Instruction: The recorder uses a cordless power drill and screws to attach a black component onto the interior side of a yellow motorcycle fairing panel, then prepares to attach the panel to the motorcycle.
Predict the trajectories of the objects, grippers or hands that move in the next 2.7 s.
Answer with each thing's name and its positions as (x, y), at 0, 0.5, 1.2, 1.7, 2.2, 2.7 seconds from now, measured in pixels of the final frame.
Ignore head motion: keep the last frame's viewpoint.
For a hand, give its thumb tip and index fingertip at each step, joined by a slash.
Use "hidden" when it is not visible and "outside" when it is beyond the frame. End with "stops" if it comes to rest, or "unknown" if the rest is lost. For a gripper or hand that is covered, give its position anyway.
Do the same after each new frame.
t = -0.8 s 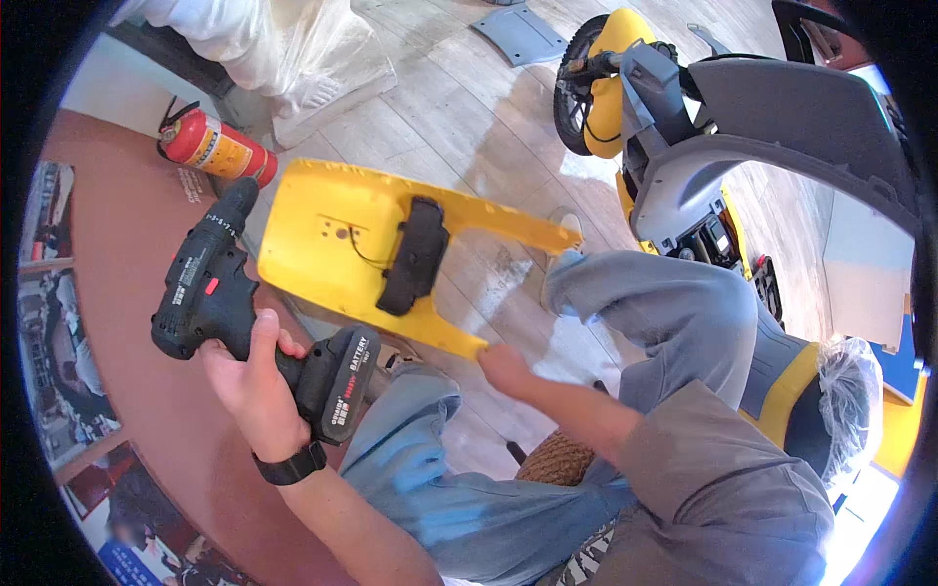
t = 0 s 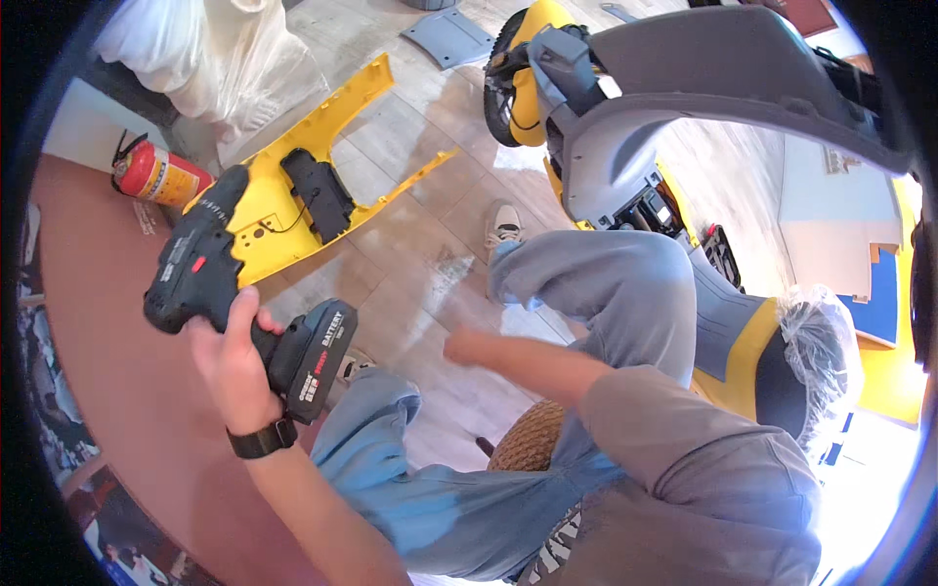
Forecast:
black cordless power drill: (232, 300) (304, 255) (320, 283) (277, 303) (290, 313) (281, 337)
left hand: (248, 286)/(234, 283) (329, 251)/(300, 235) (329, 277)/(320, 283) (280, 274)/(275, 276) (289, 280)/(283, 280) (287, 311)/(279, 307)
right hand: (453, 356)/(457, 357) (472, 381)/(470, 372) (513, 322)/(501, 319) (510, 240)/(515, 235) (528, 235)/(529, 234) (544, 224)/(546, 221)

